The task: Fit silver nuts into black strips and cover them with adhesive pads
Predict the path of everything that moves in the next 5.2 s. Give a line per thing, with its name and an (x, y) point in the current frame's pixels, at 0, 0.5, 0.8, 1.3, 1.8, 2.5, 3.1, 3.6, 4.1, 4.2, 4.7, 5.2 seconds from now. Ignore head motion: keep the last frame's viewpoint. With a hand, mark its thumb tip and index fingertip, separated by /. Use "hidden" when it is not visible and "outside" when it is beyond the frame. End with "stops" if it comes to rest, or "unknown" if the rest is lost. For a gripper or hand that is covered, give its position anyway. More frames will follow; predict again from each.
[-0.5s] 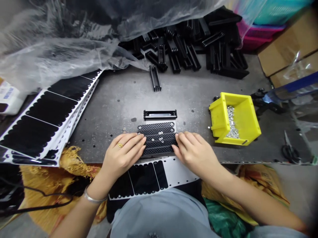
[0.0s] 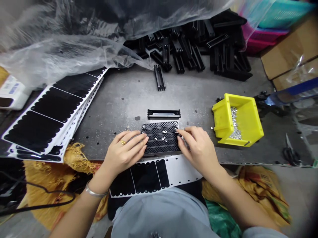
white backing sheet of pads: (161, 174) (161, 174) (161, 174) (161, 174) (161, 174) (161, 174) (161, 174) (161, 174) (161, 174) (161, 174) (170, 177) (172, 173)
black adhesive pad: (163, 173) (163, 173) (163, 173) (163, 173) (163, 173) (163, 173) (163, 173) (163, 173) (163, 173) (163, 173) (177, 181) (177, 178)
left hand: (143, 145)/(151, 140) (146, 144)/(151, 141) (152, 143)/(158, 140) (146, 147)/(147, 145) (147, 154)/(149, 146) (149, 152)/(151, 147) (161, 141)/(161, 141) (144, 152)/(149, 153) (144, 153)/(149, 155) (146, 155)/(149, 157) (172, 170)/(175, 174) (176, 163)/(176, 168)
right hand: (180, 138)/(176, 133) (185, 144)/(183, 141) (183, 152)/(182, 142) (180, 153)/(181, 142) (169, 139)/(167, 137) (191, 157)/(184, 152) (168, 137)/(160, 133) (239, 121)/(235, 116) (219, 140)/(217, 136) (192, 158)/(188, 154) (187, 176)/(183, 169) (190, 178)/(186, 175)

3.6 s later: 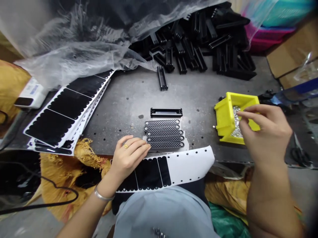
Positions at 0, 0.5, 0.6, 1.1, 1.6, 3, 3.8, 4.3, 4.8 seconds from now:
white backing sheet of pads: (164, 170) (164, 170) (164, 170) (171, 174) (173, 170) (167, 163) (178, 167) (174, 165) (170, 162)
black adhesive pad: (166, 171) (166, 171) (166, 171) (178, 177) (178, 175) (161, 147) (164, 147) stops
black adhesive pad: hidden hidden hidden hidden hidden hidden (167, 164) (226, 164) (159, 142)
left hand: (146, 148)/(151, 149) (146, 149)/(150, 151) (148, 151)/(151, 153) (173, 165)/(175, 170) (177, 159)/(177, 164) (147, 145)/(145, 149) (160, 163)/(166, 161) (163, 159)/(172, 154) (139, 145)/(144, 144)
right hand: (239, 118)/(235, 114) (219, 137)/(217, 133) (192, 154)/(188, 150) (188, 172)/(183, 164) (191, 174)/(186, 171) (169, 149)/(165, 145) (175, 162)/(172, 153) (227, 164)/(224, 156) (157, 146)/(153, 143)

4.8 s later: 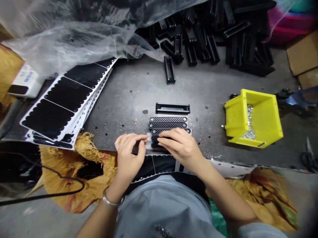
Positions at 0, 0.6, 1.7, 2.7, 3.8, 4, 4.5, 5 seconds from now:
white backing sheet of pads: (176, 165) (176, 165) (189, 169) (184, 163) (180, 163) (180, 163) (180, 163) (183, 165)
black adhesive pad: hidden hidden (168, 164) (222, 149) (163, 134) (167, 133) stops
left hand: (143, 142)/(149, 141) (151, 136)/(150, 140) (161, 160)/(165, 157) (183, 150)/(191, 140) (151, 131)/(151, 135) (151, 130)/(150, 136) (152, 142)/(150, 144) (161, 155)/(162, 164)
right hand: (163, 144)/(158, 141) (179, 141)/(175, 136) (175, 162)/(167, 158) (222, 155)/(225, 141) (161, 137)/(157, 133) (177, 135)/(173, 130) (188, 145)/(182, 139) (171, 173)/(168, 165)

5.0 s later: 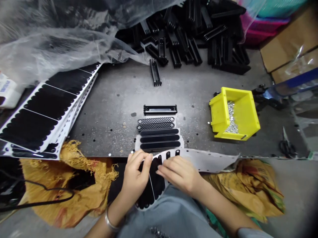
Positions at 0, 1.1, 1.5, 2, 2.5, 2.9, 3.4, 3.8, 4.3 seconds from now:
black adhesive pad: (158, 173) (150, 129) (150, 129) (154, 128) stops
black adhesive pad: hidden hidden hidden hidden (145, 164) (170, 185) (147, 122) (147, 123) (153, 121)
left hand: (150, 157)/(152, 166) (134, 128)/(138, 129) (136, 128)/(138, 131) (137, 126)/(137, 130) (137, 159)/(139, 162) (132, 156)/(137, 158) (134, 120)/(139, 119) (136, 120)/(139, 123) (138, 120)/(138, 123)
right hand: (160, 174)/(157, 165) (143, 131)/(140, 131) (142, 131)/(140, 132) (168, 126)/(164, 126) (155, 168)/(148, 160) (172, 193)/(172, 178) (143, 124)/(141, 125) (142, 125)/(141, 126) (167, 118)/(164, 120)

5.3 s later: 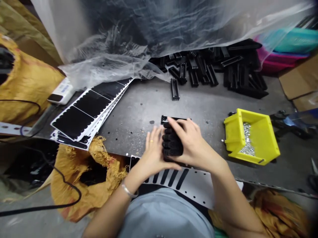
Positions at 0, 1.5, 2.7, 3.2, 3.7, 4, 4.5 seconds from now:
white backing sheet of pads: (181, 180) (180, 171) (181, 169) (187, 181) (183, 170) (181, 173) (181, 173)
black adhesive pad: (182, 179) (218, 174) (172, 151) (176, 152) stops
black adhesive pad: (173, 178) (173, 178) (173, 178) (178, 185) (212, 164) (170, 147) (170, 147)
left hand: (180, 167)/(166, 127) (174, 163)/(176, 157) (159, 151)/(156, 155) (170, 167)/(175, 170) (173, 164)/(184, 156) (163, 163)/(174, 163) (160, 142)/(158, 148)
right hand: (167, 156)/(169, 120) (205, 172)/(206, 163) (192, 155)/(187, 153) (179, 174)/(175, 162) (206, 162)/(205, 150) (172, 150)/(166, 147) (170, 150)/(166, 147)

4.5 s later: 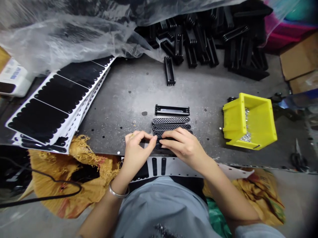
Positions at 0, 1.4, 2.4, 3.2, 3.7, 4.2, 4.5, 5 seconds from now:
black adhesive pad: (163, 167) (204, 189) (165, 134) (171, 134) stops
black adhesive pad: (155, 167) (155, 167) (155, 167) (165, 175) (189, 138) (163, 128) (168, 126) (174, 128)
left hand: (155, 137)/(153, 143) (160, 158)/(163, 158) (154, 132)/(153, 136) (156, 164)/(157, 168) (153, 146)/(153, 146) (151, 126)/(152, 129) (153, 126)/(151, 131) (151, 144)/(147, 144)
right hand: (167, 146)/(162, 143) (204, 174)/(206, 168) (170, 138)/(166, 133) (172, 171)/(168, 164) (182, 141)/(179, 133) (160, 131)/(157, 130) (180, 129)/(175, 126) (188, 141)/(182, 137)

